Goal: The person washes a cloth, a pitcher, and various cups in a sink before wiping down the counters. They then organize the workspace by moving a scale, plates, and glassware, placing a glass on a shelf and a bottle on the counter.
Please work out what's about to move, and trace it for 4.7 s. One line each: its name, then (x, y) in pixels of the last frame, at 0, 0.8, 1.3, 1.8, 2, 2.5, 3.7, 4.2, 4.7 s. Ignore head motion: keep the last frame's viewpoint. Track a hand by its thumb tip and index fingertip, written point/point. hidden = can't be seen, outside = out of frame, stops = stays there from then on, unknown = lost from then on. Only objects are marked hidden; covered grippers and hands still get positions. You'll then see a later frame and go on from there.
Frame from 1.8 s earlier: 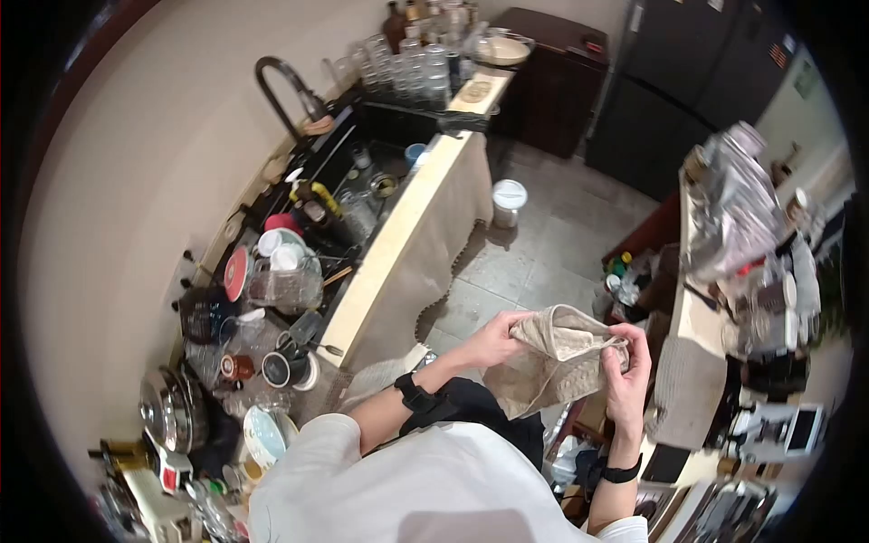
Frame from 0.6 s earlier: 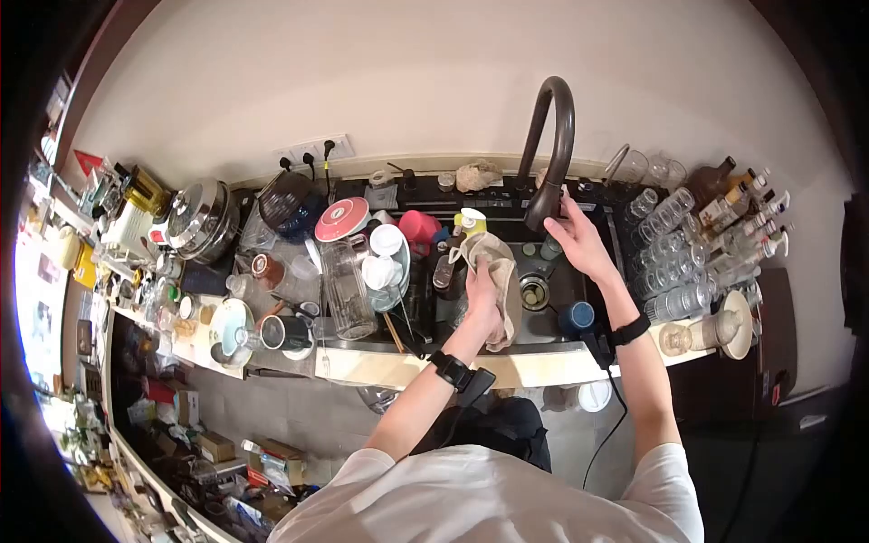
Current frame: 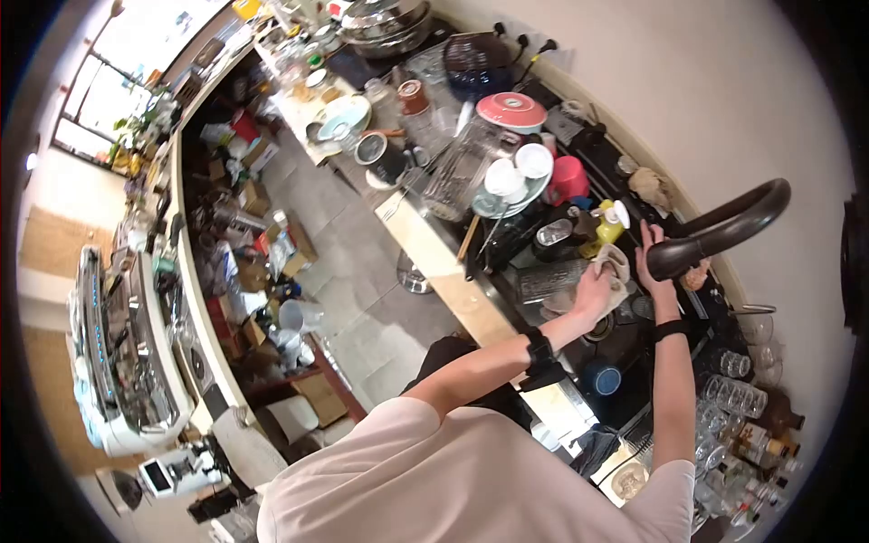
beige dishcloth: (612, 276) (622, 245) (615, 255) (620, 254) (637, 256) (636, 265) (614, 274) (609, 293) (609, 306)
left hand: (606, 264)/(609, 264) (622, 245)/(624, 251) (620, 242)/(623, 253) (620, 249)/(622, 265) (633, 251)/(637, 263) (631, 257)/(634, 272) (630, 265)/(619, 285) (593, 242)/(594, 263) (619, 256)/(623, 267)
right hand: (640, 249)/(645, 220) (618, 278)/(619, 270) (632, 258)/(616, 253) (630, 257)/(629, 250) (642, 262)/(632, 256) (642, 269)/(639, 261) (624, 284)/(608, 277) (605, 284)/(597, 282) (624, 302)/(625, 300)

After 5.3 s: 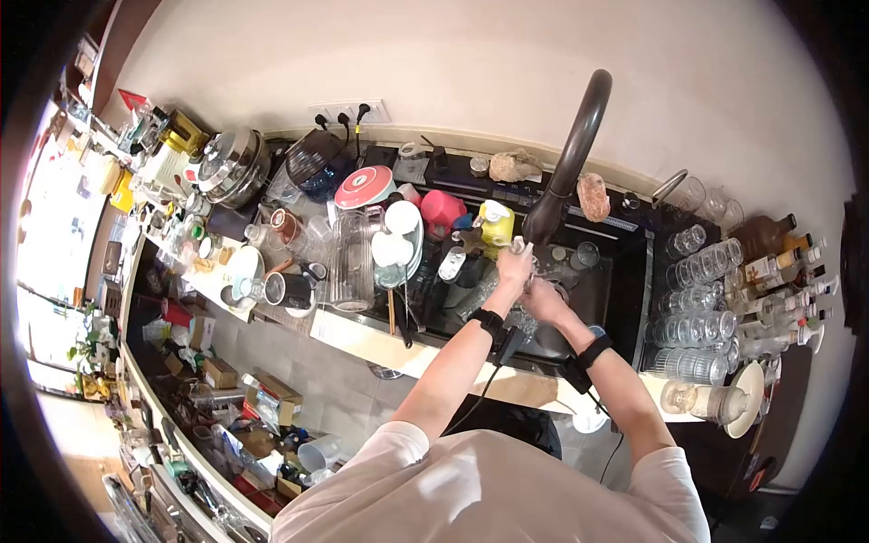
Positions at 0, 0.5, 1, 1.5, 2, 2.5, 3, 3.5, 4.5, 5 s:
beige dishcloth: (524, 265) (540, 277) (525, 271) (535, 272) (532, 283) (533, 268) (539, 278) (525, 270) (520, 285) (528, 285)
left hand: (529, 246)/(526, 252) (531, 244)/(535, 249) (531, 243)/(525, 244) (527, 239)/(517, 241) (535, 238)/(535, 249) (513, 238)/(515, 241) (534, 235)/(534, 246) (520, 240)/(505, 244) (508, 254)/(512, 266) (507, 242)/(508, 263)
right hand: (518, 293)/(522, 287) (551, 267)/(540, 267) (518, 284)/(518, 283) (532, 281)/(530, 259) (519, 298)/(522, 299) (524, 286)/(530, 266) (522, 289)/(521, 288) (520, 293)/(522, 261) (535, 207)/(536, 195) (537, 234)/(542, 224)

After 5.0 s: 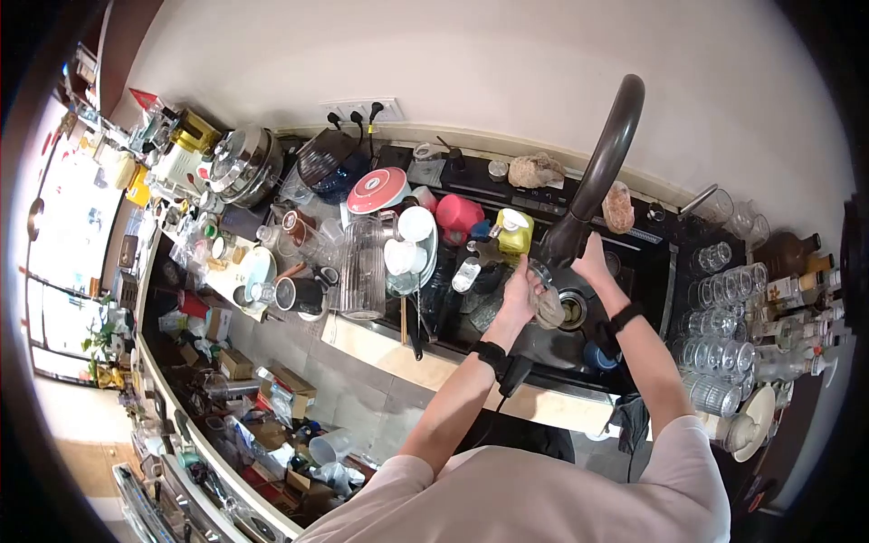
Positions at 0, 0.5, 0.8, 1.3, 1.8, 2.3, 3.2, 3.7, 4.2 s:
beige dishcloth: (545, 300) (543, 298) (542, 298) (556, 345) (553, 311) (554, 296) (564, 304) (564, 313) (556, 331)
left hand: (525, 253)/(525, 276) (546, 262)/(546, 275) (538, 263)/(542, 279) (549, 333)/(569, 318) (543, 316)/(542, 305) (563, 307)/(561, 305) (577, 309)/(571, 313) (541, 286)/(549, 285) (505, 299)/(516, 310)
right hand: (556, 246)/(562, 234) (527, 319)/(531, 320) (528, 313)/(537, 310) (543, 345)/(556, 359) (557, 327)/(566, 324) (562, 293)/(562, 284) (577, 287)/(578, 277) (585, 326)/(555, 322) (609, 338)/(607, 326)

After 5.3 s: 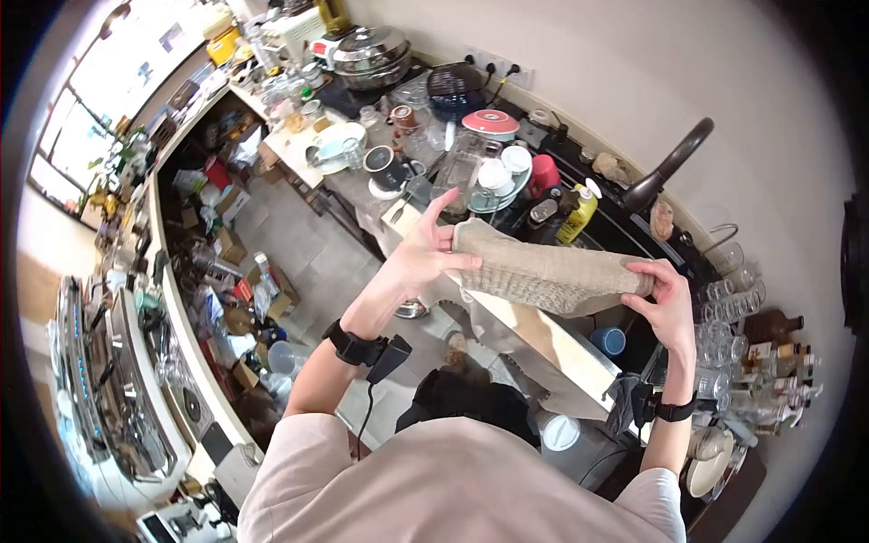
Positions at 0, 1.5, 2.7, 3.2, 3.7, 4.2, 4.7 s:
beige dishcloth: (546, 276) (221, 271) (160, 240) (140, 246) (138, 254) (133, 259) (129, 263)
small grey cup: hidden (141, 282) (141, 282) (141, 282) (141, 282) (132, 275) (120, 247)
left hand: (480, 263)/(468, 205) (200, 282)/(214, 288) (151, 248)/(156, 250) (133, 249)/(137, 251) (131, 255)/(135, 258) (124, 261)/(128, 265) (123, 261)/(126, 265)
right hand: (626, 299)/(630, 268) (206, 255)/(208, 262) (142, 228)/(143, 228) (120, 242)/(119, 241) (112, 235)/(108, 235) (145, 272)/(143, 277) (140, 278)/(134, 284)

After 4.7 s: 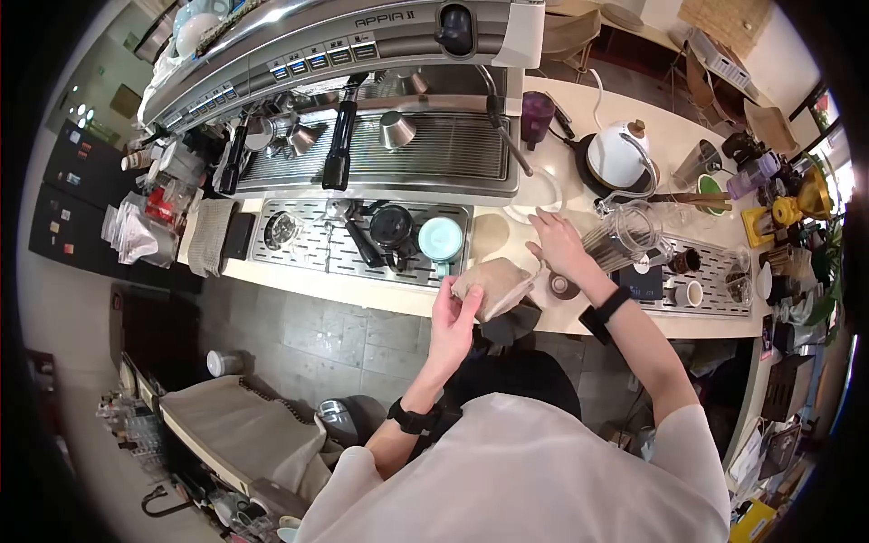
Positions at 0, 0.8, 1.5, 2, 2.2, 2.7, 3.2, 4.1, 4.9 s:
beige dishcloth: (494, 286) (539, 234) (525, 242) stops
small white plate: (534, 197) (522, 237) (522, 237) (522, 237) (522, 237) (522, 237) (522, 237) (522, 237) hidden
dark grey cloth: (508, 323) (508, 323) (499, 304) (480, 344) (429, 359) (392, 392) (360, 415) (195, 326) (241, 255)
left hand: (477, 288)/(476, 283) (523, 249)/(514, 243) (489, 326)/(469, 304) (438, 345)/(437, 341) (360, 366)/(363, 366) (324, 402)/(335, 400) (303, 428)/(299, 419) (170, 332)/(162, 327) (215, 253)/(212, 247)
right hand: (532, 244)/(534, 220) (566, 318)/(563, 280) (550, 316)/(546, 291) (504, 326)/(499, 323) (489, 338)/(482, 336) (437, 341)/(442, 314) (392, 386)/(387, 371) (216, 304)/(211, 285) (271, 265)/(272, 253)

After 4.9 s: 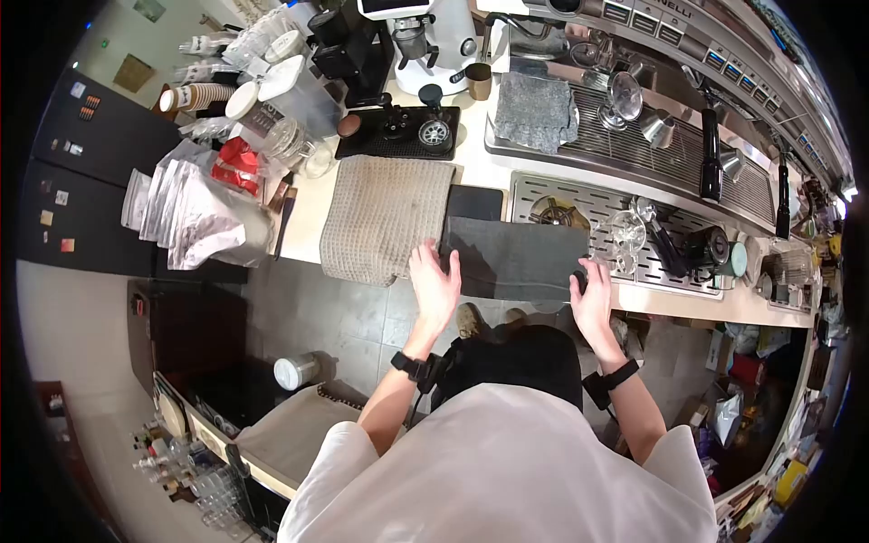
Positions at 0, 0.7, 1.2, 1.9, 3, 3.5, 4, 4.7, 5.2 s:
dark grey cloth: (516, 259) (517, 264) (482, 262) (484, 273) (546, 268) stops
black square coffee scale: (475, 205) (475, 205) (475, 205) (475, 205) (472, 222) (467, 221) (478, 228) (487, 230) (487, 230)
left hand: (456, 254)/(437, 243) (454, 283)/(439, 284) (453, 281)/(441, 277) (480, 280)/(476, 266) (423, 249)/(403, 241) (370, 225)/(343, 213) (426, 237)/(406, 203) (464, 276)/(464, 266) (560, 388)/(560, 380)
right hand: (580, 276)/(585, 260) (589, 286)/(595, 277) (507, 275)/(513, 260) (510, 278)/(515, 271) (489, 260)/(502, 228) (473, 262)/(451, 192) (490, 269)/(465, 200) (550, 337)/(563, 313) (547, 458)/(558, 456)

